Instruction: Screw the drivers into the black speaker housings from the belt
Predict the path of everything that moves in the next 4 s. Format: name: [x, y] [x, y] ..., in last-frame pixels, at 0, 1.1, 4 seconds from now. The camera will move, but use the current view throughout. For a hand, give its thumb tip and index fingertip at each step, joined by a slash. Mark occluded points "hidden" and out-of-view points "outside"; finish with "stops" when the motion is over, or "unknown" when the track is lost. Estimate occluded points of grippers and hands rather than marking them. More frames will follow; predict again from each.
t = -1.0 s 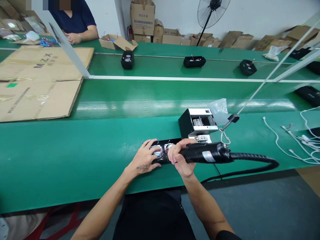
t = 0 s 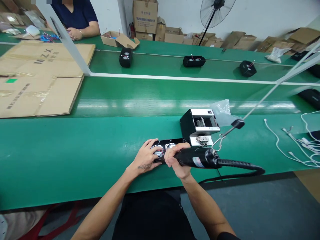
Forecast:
black electric screwdriver: [193, 157] [208, 159] hidden
right hand: [169, 158]/[176, 151] [179, 158]/[185, 151] unknown

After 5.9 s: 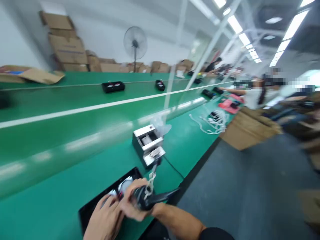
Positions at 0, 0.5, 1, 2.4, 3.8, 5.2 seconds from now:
black electric screwdriver: hidden [159, 180] [159, 156] [158, 161] stops
black speaker housing with two drivers: [114, 200] hidden hidden [73, 142] stops

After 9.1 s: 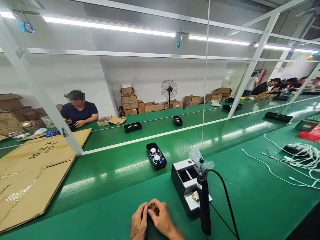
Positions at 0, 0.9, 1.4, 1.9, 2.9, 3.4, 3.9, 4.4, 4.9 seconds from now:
left hand: [148, 205]/[151, 206] [147, 207]/[153, 209] [147, 207]/[152, 209] [147, 206]/[153, 209] [148, 207]/[152, 205] [146, 206]/[151, 209] [146, 206]/[152, 211] stops

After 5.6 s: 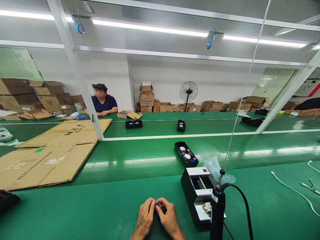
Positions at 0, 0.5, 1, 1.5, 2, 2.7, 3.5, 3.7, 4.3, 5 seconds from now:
left hand: [154, 200]/[157, 209] [154, 201]/[157, 208] [155, 200]/[157, 208] [154, 202]/[157, 207] [155, 200]/[158, 209] [163, 216]/[165, 213] [163, 220]/[168, 221] [163, 217]/[167, 219] [164, 221]/[169, 222] [163, 221]/[170, 219]
right hand: [155, 206]/[154, 207] [156, 206]/[154, 207] [155, 205]/[154, 207] [155, 206]/[154, 208] [155, 205]/[155, 208] [160, 205]/[153, 207] [160, 205]/[159, 214] [162, 202]/[161, 213] [159, 208]/[153, 212] [161, 204]/[159, 211]

